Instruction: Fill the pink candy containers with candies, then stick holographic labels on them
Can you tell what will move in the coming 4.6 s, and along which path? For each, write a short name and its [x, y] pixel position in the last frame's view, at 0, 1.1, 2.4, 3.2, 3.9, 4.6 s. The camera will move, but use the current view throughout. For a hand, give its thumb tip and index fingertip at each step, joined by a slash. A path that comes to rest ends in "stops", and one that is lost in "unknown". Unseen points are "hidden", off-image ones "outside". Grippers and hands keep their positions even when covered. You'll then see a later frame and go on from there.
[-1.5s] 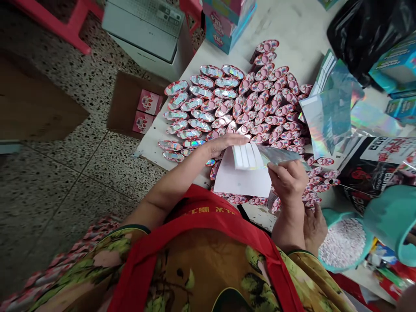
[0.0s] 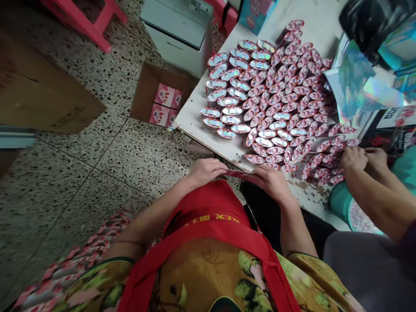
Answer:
holographic label sheet: [237, 174] [260, 162] stops
left hand: [226, 170]/[227, 170] [245, 135]/[245, 137] [241, 138]/[238, 140] [238, 141]/[240, 143] [238, 138]/[237, 138] [259, 155]/[258, 158]
right hand: [250, 174]/[251, 176] [258, 154]/[256, 154] [259, 133]/[250, 139] [251, 140]/[254, 143] [257, 137]/[258, 136] [262, 153]/[260, 155]

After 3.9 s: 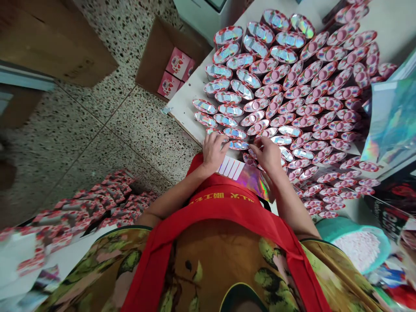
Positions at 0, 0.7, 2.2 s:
left hand: [229, 142]/[228, 141] [244, 169]/[241, 171] [244, 104]/[243, 103]
right hand: [251, 147]/[253, 145] [252, 164]/[250, 166] [272, 97]/[275, 92]

